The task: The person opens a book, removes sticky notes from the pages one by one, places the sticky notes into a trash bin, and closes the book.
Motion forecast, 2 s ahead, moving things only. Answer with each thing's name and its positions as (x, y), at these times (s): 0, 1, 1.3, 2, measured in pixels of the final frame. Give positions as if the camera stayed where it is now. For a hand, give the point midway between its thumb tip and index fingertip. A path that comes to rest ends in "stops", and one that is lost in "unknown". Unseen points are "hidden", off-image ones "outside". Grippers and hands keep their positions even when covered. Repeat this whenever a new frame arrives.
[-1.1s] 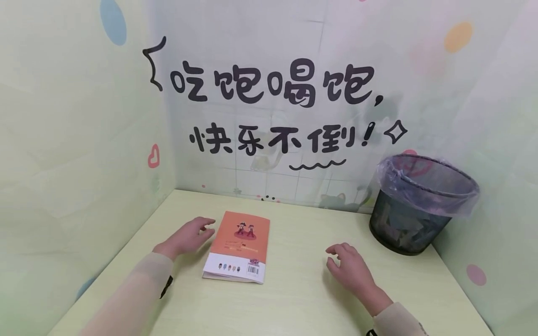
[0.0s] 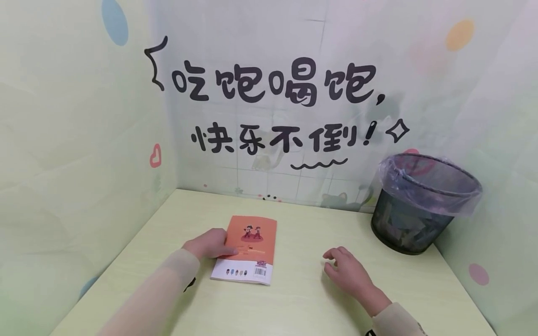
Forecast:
orange and white book: (246, 249) (273, 254) (281, 256) (291, 257)
left hand: (225, 250) (251, 257) (260, 258) (268, 259)
right hand: (318, 261) (314, 263) (309, 265) (300, 267)

